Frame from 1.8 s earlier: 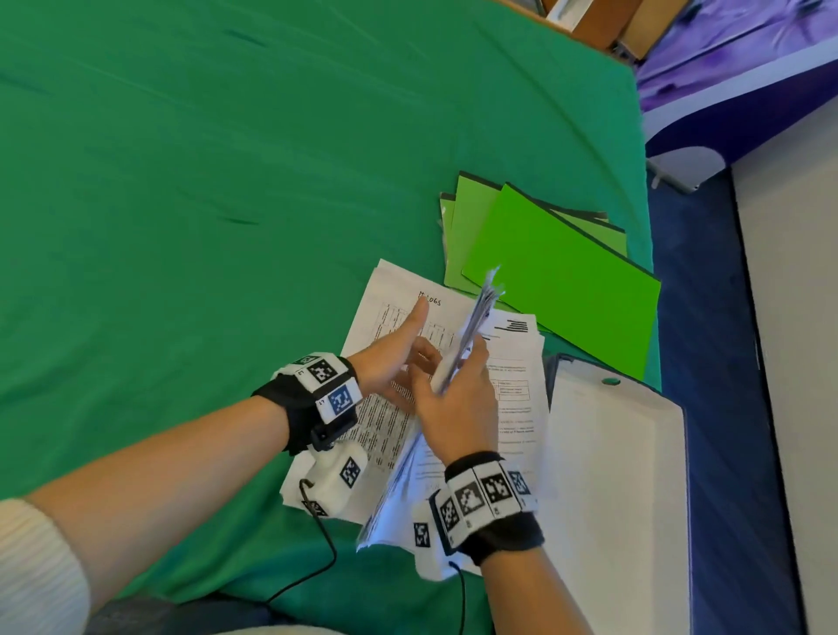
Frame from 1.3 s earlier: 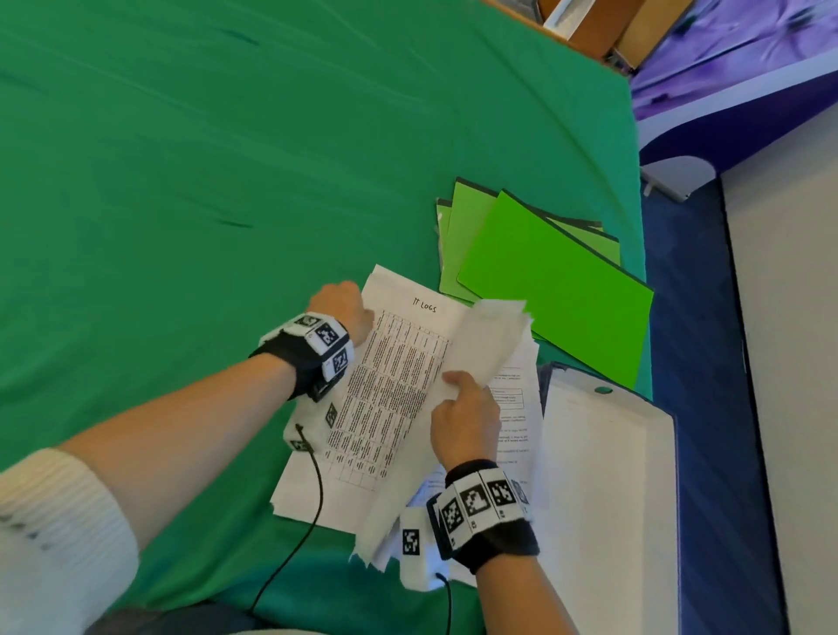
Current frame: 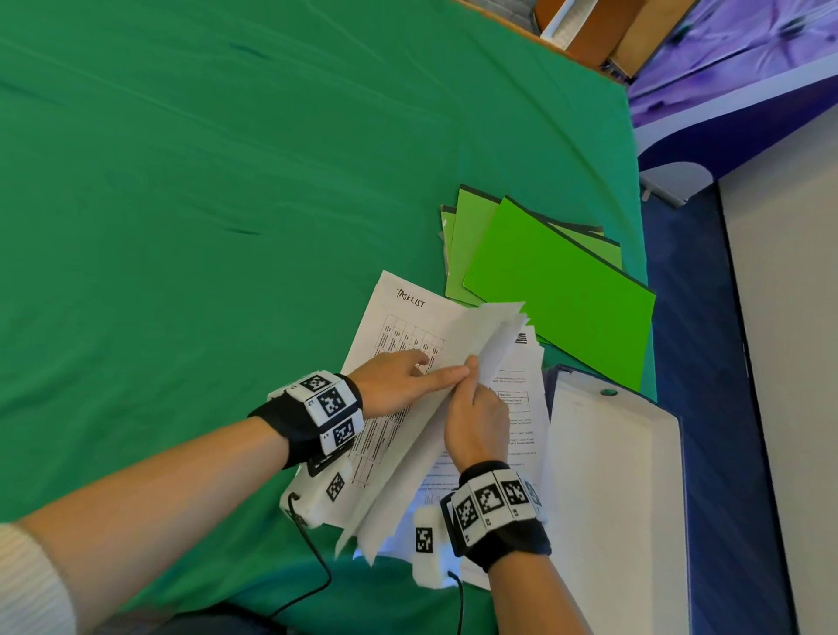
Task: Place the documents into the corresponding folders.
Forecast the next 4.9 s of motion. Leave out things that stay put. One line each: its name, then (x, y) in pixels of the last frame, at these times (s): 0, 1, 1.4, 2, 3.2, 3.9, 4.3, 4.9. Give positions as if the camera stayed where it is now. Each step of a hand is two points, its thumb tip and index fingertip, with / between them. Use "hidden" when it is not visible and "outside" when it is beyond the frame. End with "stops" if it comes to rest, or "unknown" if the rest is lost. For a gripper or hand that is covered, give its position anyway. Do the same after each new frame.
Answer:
stack of white printed documents: (426, 426) (425, 420) (423, 412) (422, 411) (437, 421) (447, 430) (440, 429) (434, 432)
left hand: (464, 368)/(433, 365) (477, 380)/(415, 412) (419, 371)/(404, 386) (422, 370)/(403, 380) (440, 383)/(427, 399) (406, 355)/(400, 379) (424, 339)/(417, 378) (439, 394)/(446, 383)
right hand: (470, 364)/(449, 378) (466, 377)/(509, 342) (429, 375)/(461, 361) (422, 383)/(444, 368) (446, 378)/(464, 392) (503, 415)/(499, 435) (484, 420)/(528, 363) (445, 380)/(459, 401)

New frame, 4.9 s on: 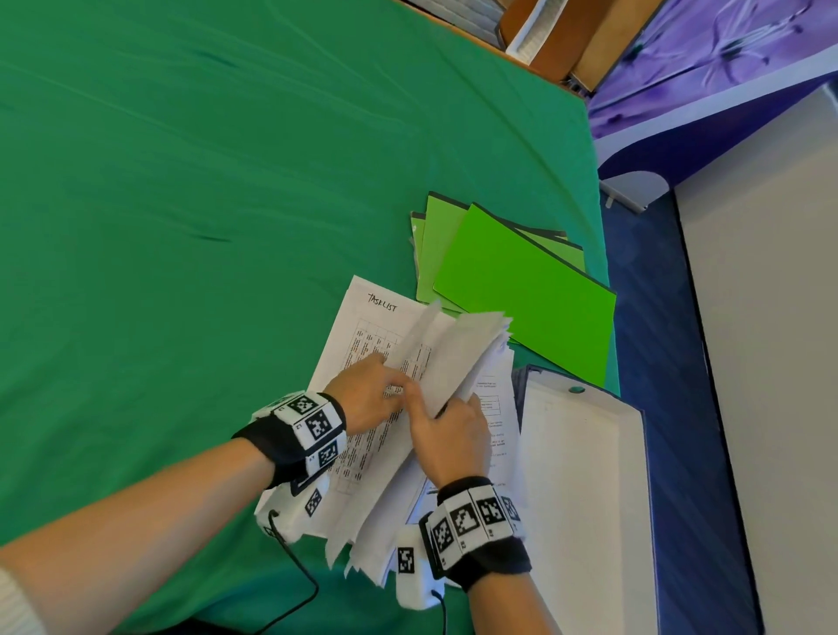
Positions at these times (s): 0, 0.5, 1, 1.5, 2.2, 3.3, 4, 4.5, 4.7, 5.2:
stack of white printed documents: (406, 432) (414, 436) (415, 437) (418, 447) (524, 394) (423, 437) (405, 430) (422, 430) (422, 430) (410, 428)
printed sheet headed IT Logs: hidden hidden (374, 405) (377, 317) (407, 372) (405, 379) hidden hidden hidden hidden
left hand: (411, 395)/(417, 384) (359, 288)/(386, 281) (373, 376)/(364, 342) (348, 299)/(365, 299) (376, 347)/(387, 340) (438, 353)/(427, 367) (427, 374)/(424, 403) (366, 345)/(347, 345) (362, 338)/(341, 332) (433, 347)/(440, 336)
right hand: (415, 381)/(430, 401) (454, 402)/(454, 416) (458, 404)/(458, 418) (456, 397)/(455, 418) (494, 427)/(479, 425) (438, 388)/(432, 396) (433, 375)/(429, 405) (457, 390)/(450, 410) (460, 391)/(453, 412) (452, 381)/(441, 416)

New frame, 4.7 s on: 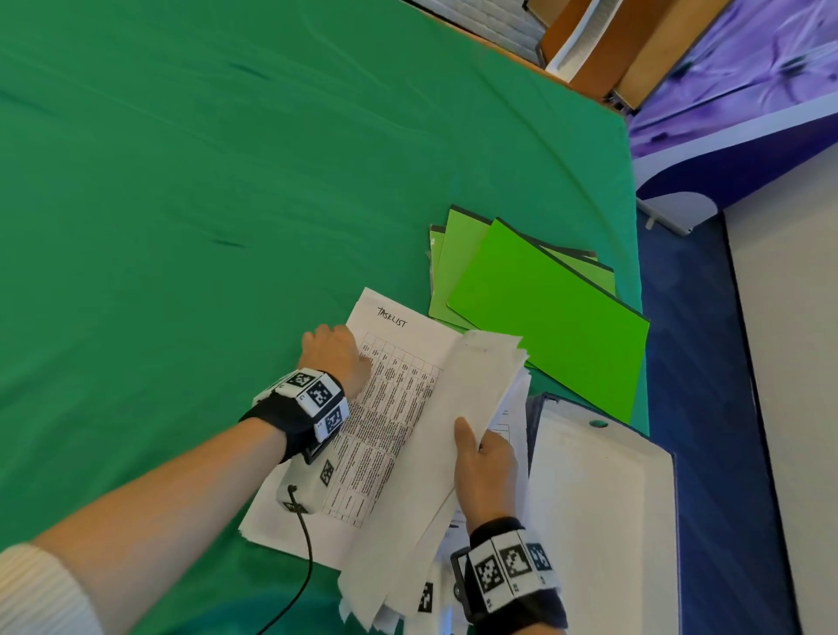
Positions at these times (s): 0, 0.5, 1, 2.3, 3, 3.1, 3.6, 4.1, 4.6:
stack of white printed documents: (422, 456) (405, 453) (400, 454) (417, 461) (403, 460) (403, 463) (398, 454) (407, 454) (400, 459)
left hand: (367, 352)/(347, 344) (434, 369)/(445, 356) (410, 389)/(401, 409) (371, 307)/(376, 296) (422, 314)/(407, 301) (432, 311)/(417, 298) (413, 405)/(419, 410) (385, 320)/(377, 306) (419, 316)/(394, 300)
right hand: (464, 417)/(455, 439) (456, 406)/(441, 442) (417, 404)/(427, 440) (446, 431)/(504, 370) (443, 429)/(430, 407) (442, 430)/(427, 408) (420, 398)/(450, 392) (440, 415)/(463, 411) (438, 416)/(453, 421)

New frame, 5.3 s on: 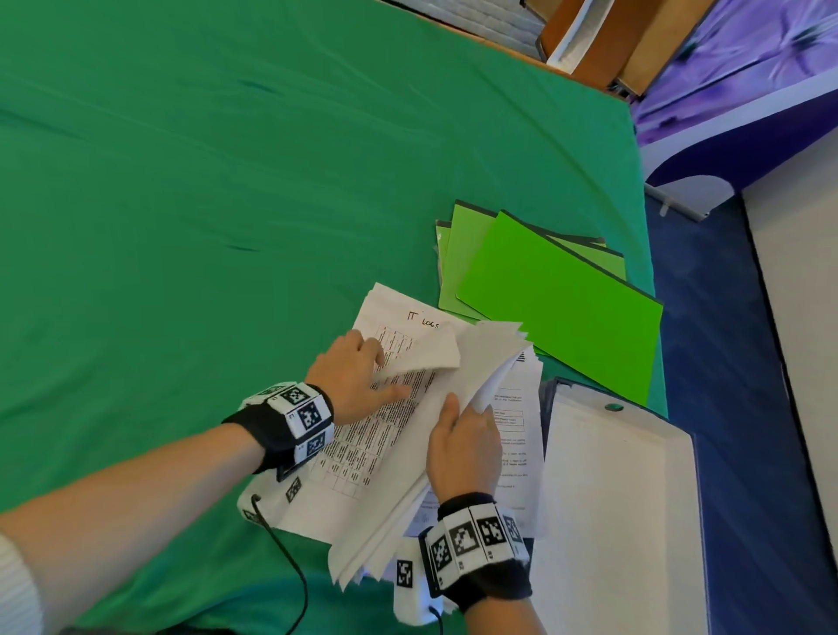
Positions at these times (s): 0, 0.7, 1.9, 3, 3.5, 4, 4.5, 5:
stack of white printed documents: (416, 445) (425, 449) (414, 447) (414, 442) (412, 442) (416, 433) stops
left hand: (410, 387)/(380, 365) (385, 308)/(378, 295) (442, 350)/(446, 376) (396, 380)/(411, 386) (473, 397)/(424, 422) (416, 370)/(415, 386) (422, 377)/(403, 383) (417, 372)/(411, 386)
right hand: (455, 392)/(474, 386) (463, 401)/(471, 407) (442, 378)/(451, 392) (449, 414)/(472, 372) (448, 400)/(456, 362) (445, 409)/(445, 392) (413, 399)/(442, 389) (445, 414)/(439, 408)

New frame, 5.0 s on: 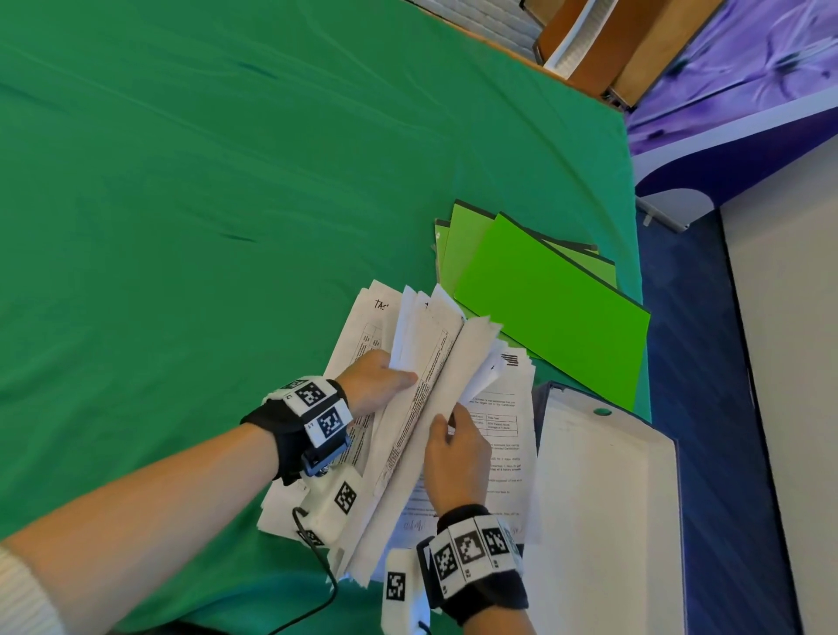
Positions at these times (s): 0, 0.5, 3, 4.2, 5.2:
stack of white printed documents: (412, 432) (423, 439) (538, 394) (459, 467) (444, 468)
thin set of IT Logs sheets: hidden hidden (425, 431) (378, 444) (405, 468)
left hand: (416, 373)/(409, 386) (385, 365)/(373, 377) (358, 374)/(370, 384) (382, 397)/(400, 388) (435, 400)/(444, 374)
right hand: (443, 416)/(437, 409) (479, 431)/(480, 417) (499, 436)/(493, 468) (520, 439)/(495, 444) (484, 428)/(467, 424)

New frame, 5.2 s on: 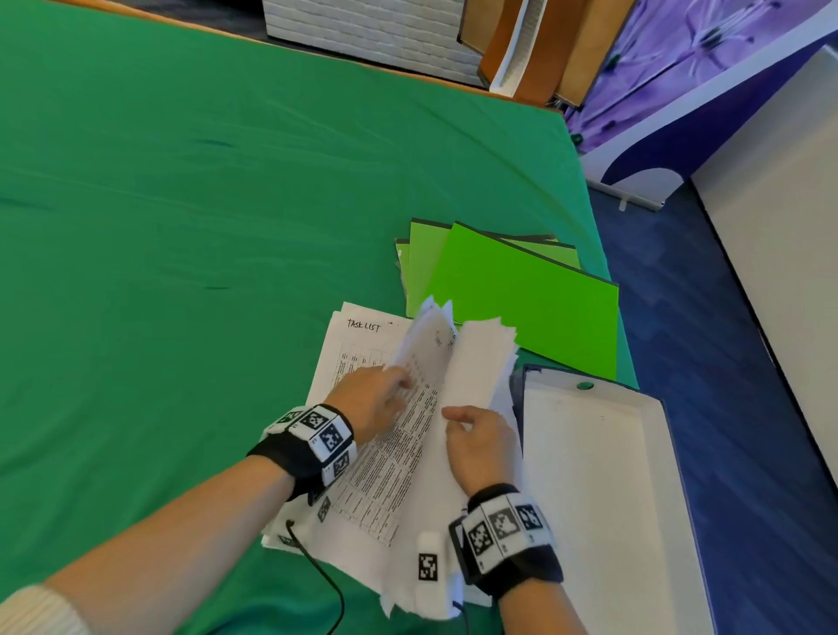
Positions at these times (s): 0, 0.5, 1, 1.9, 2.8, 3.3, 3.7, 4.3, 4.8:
stack of white printed documents: (426, 458) (397, 433) (402, 430) (394, 432) (392, 446) stops
left hand: (408, 396)/(414, 373) (421, 352)/(414, 356) (342, 346)/(340, 330) (374, 311)/(366, 304) (336, 317)/(331, 307) (366, 307)/(364, 308) (368, 384)/(355, 401) (319, 396)/(343, 388) (378, 429)/(341, 387)
right hand: (455, 414)/(440, 413) (416, 397)/(418, 413) (420, 399)/(422, 403) (403, 402)/(407, 418) (415, 404)/(413, 425) (418, 405)/(416, 428) (420, 405)/(420, 426) (424, 407)/(420, 427) (428, 398)/(423, 440)

